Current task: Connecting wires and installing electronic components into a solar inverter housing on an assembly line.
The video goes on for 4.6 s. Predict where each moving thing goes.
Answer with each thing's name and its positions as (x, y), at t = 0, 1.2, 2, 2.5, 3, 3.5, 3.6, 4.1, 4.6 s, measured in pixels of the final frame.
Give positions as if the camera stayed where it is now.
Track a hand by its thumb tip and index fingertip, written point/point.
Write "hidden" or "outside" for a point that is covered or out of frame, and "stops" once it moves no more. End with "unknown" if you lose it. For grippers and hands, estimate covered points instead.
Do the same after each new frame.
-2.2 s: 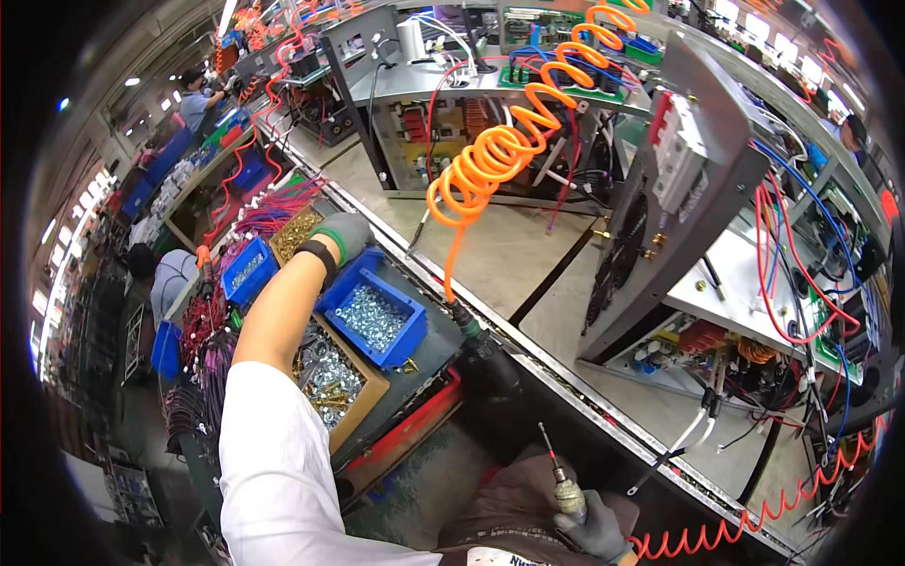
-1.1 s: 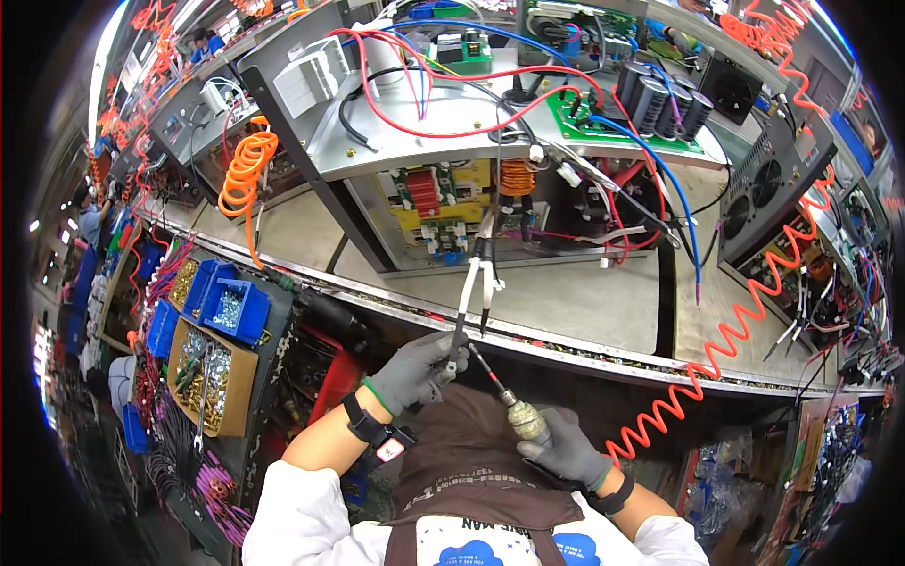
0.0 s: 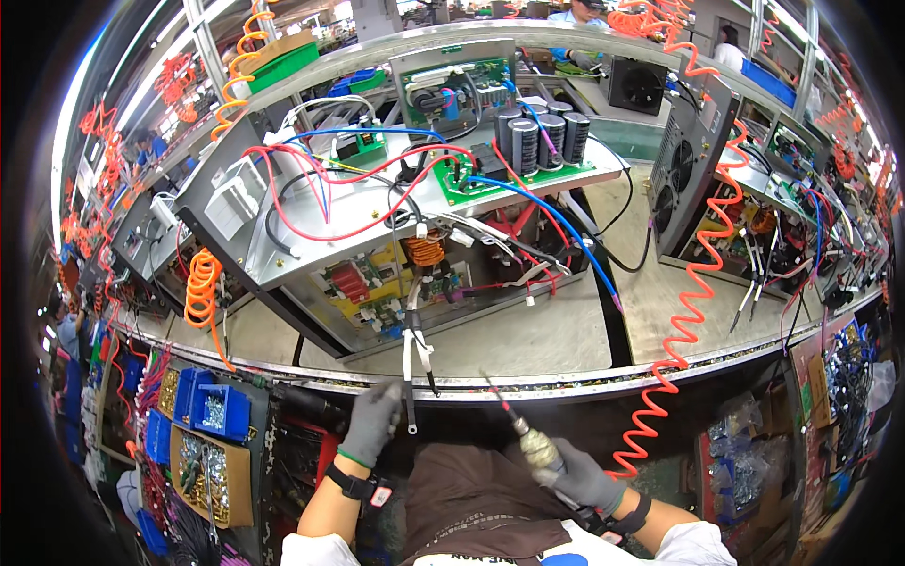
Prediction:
pneumatic screwdriver: (539, 450) (500, 403) (482, 389) (487, 382) (482, 386) (479, 383) stops
left hand: (398, 387)/(406, 388) (445, 310)/(446, 311) (446, 301)/(438, 290) (446, 300)/(440, 288) (449, 302)/(436, 280) (449, 298)/(437, 287) (449, 299)/(437, 289) (451, 295)/(442, 286) (453, 293)/(444, 281)
right hand: (533, 475)/(539, 453) (497, 419)/(492, 416) (473, 405)/(481, 399) (492, 385)/(479, 406) (483, 391)/(474, 415) (482, 390)/(473, 414) (483, 389)/(473, 411) (482, 383)/(471, 413) (480, 383)/(469, 403)

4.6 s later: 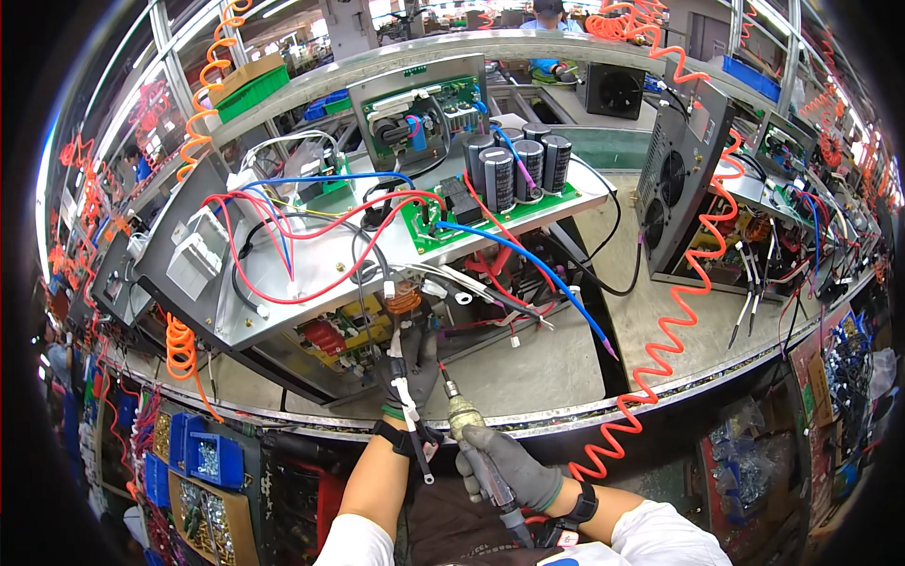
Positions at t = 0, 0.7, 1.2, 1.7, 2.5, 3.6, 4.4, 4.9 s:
pneumatic screwdriver: (467, 423) (464, 421) (472, 426) (510, 403) (509, 402) (505, 443) (498, 460) (495, 464)
left hand: (433, 332)/(423, 321) (431, 331)/(422, 324) (426, 345)/(416, 335) (431, 324)/(402, 314) (419, 319)/(402, 305) (422, 391)/(433, 383) (430, 390)/(444, 370) (426, 383)/(439, 386)
right hand: (468, 429)/(459, 448) (462, 429)/(460, 447) (478, 429)/(469, 445) (511, 410)/(507, 419) (510, 410)/(507, 418) (504, 454)/(501, 452) (497, 478)/(496, 466) (494, 480)/(494, 472)

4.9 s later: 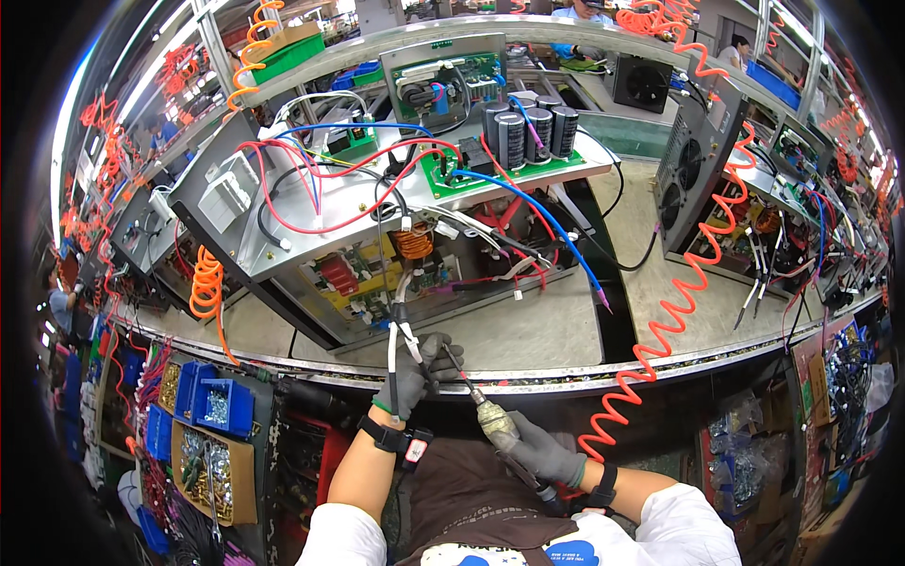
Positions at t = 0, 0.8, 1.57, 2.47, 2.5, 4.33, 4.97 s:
pneumatic screwdriver: (496, 423) (482, 394) (467, 381) (465, 377) (465, 378) (429, 379) (428, 380)
left hand: (436, 335)/(448, 341) (389, 314)/(400, 316) (403, 314)/(401, 309) (415, 311)/(405, 304) (417, 311)/(405, 302) (402, 291)/(407, 272) (401, 300)/(404, 276)
right hand: (494, 439)/(494, 432) (478, 408)/(475, 406) (463, 392)/(464, 399) (457, 391)/(454, 391) (456, 390)/(453, 390) (435, 388)/(431, 400) (439, 385)/(434, 405)

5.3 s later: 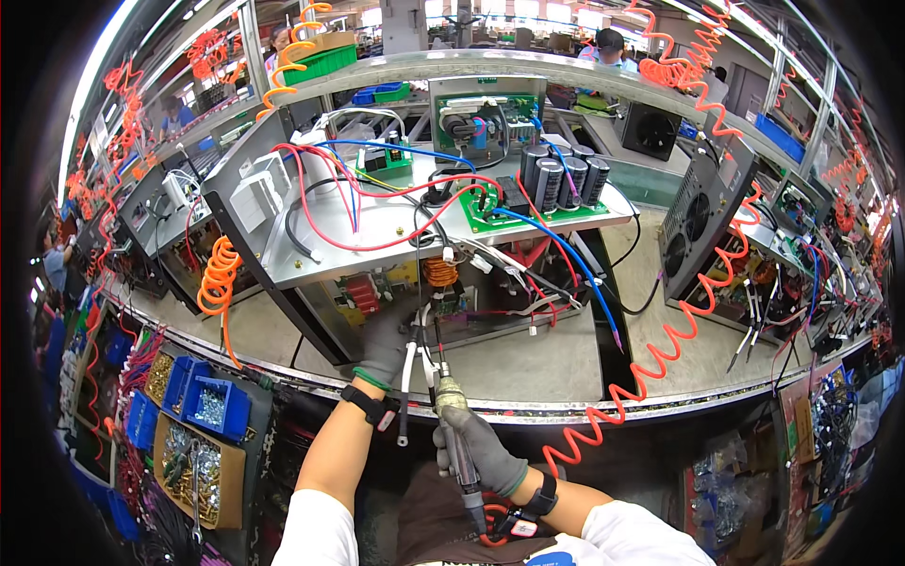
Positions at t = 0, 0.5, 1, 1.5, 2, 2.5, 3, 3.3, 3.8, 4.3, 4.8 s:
pneumatic screwdriver: (451, 403) (450, 405) (548, 459) (685, 383) (706, 373) stops
pair of white-sleeved black cables: (417, 364) (417, 364) (417, 364) (425, 366) (442, 366) (416, 370) (407, 364) (407, 366) (414, 370) (421, 368) (410, 363)
red wire with ring terminal: (516, 313) (516, 313) (516, 313) (516, 313) (516, 313) (516, 313) (522, 310) (539, 311) (497, 330) (496, 342) (493, 340)
left hand: (421, 323)/(426, 296) (430, 318)/(425, 296) (405, 356)/(417, 352) (424, 361)/(439, 363) (450, 381)/(447, 377) (412, 424)/(407, 410) (395, 413)/(395, 401) (393, 415)/(394, 406) (416, 434)/(393, 399) (430, 406)/(430, 402) (413, 401)/(416, 386)
right hand: (446, 408)/(443, 422) (460, 407)/(446, 428) (549, 478)/(556, 439) (683, 401)/(693, 370) (537, 393)/(531, 377) (427, 335)/(414, 350) (490, 319)/(499, 301) (487, 322)/(492, 307) (441, 394)/(433, 383) (479, 391)/(475, 366) (542, 346)/(538, 329)

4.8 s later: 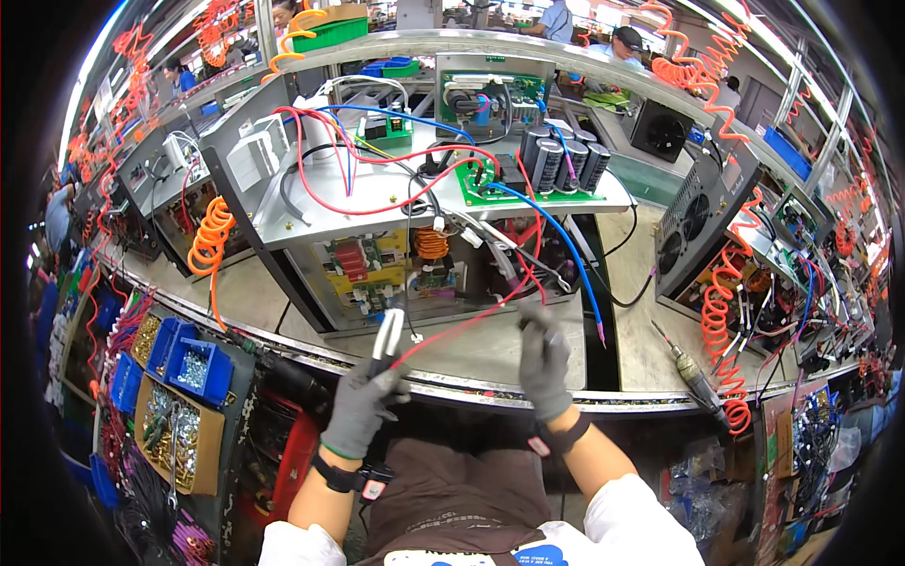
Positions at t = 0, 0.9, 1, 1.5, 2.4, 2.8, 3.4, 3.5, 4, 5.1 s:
pair of white-sleeved black cables: (389, 334) (427, 331) (413, 339) (412, 343) (412, 343) (412, 343) (410, 320) (381, 306) (388, 331) (388, 331)
red wire with ring terminal: (474, 317) (507, 320) (498, 335) (506, 326) (506, 326) (506, 326) (510, 338) (482, 325) stops
left hand: (390, 374)/(395, 359) (437, 389)/(447, 378) (404, 387)/(421, 389) (391, 332)/(400, 317) (407, 328)/(392, 311) (403, 327)/(399, 310) (406, 340)/(436, 335) (354, 324)/(394, 313) (373, 351)/(398, 349) (348, 289)/(299, 284)
right hand: (524, 327)/(521, 310) (439, 341)/(427, 324) (435, 341)/(422, 324) (437, 329)/(427, 312) (467, 308)/(456, 297) (467, 309)/(460, 289) (450, 320)/(449, 300) (451, 321)/(450, 307) (479, 280)/(482, 267) (572, 236)/(571, 219)

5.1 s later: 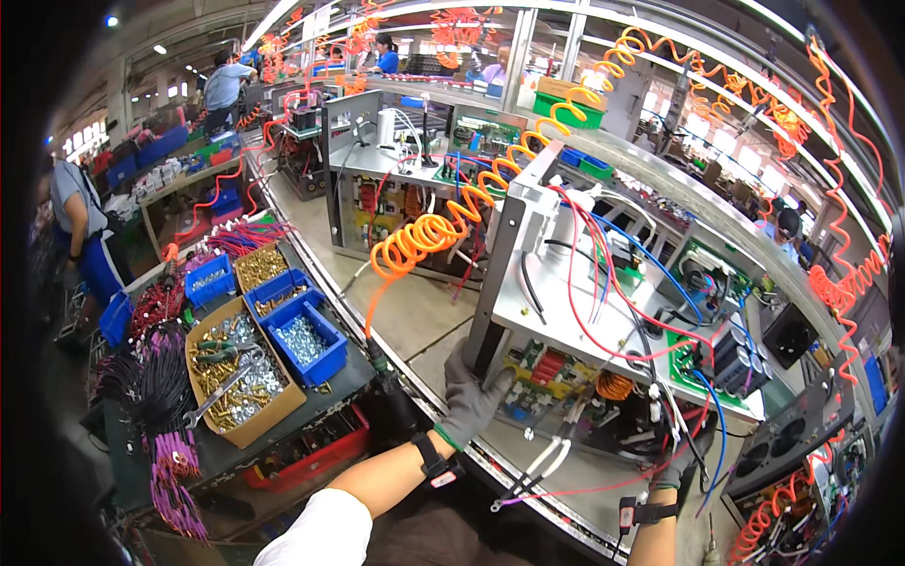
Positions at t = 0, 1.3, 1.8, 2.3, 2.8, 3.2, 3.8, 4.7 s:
open inverter housing with circuit boards: (615, 361) (627, 352) (615, 360) (637, 362) (644, 344) (644, 342) (623, 324) (623, 324)
pair of white-sleeved black cables: (549, 457) (549, 457) (549, 457) (549, 457) (549, 457) (549, 457) (611, 439) (586, 431)
red wire with ring terminal: (608, 487) (608, 487) (608, 487) (608, 487) (608, 487) (608, 487) (642, 488) (646, 465)
left hand: (513, 375)/(465, 339) (530, 375)/(472, 330) (508, 383)/(468, 343) (541, 374)/(489, 338) (555, 361)/(505, 325) (549, 382)/(514, 360) (567, 463)/(568, 462) (528, 459)/(524, 458)
right hand: (696, 419)/(700, 402) (722, 407)/(731, 403) (752, 404)/(766, 391) (763, 420)/(770, 404) (760, 420)/(771, 395) (757, 418)/(771, 389) (633, 482)/(638, 465) (642, 423)/(654, 400)

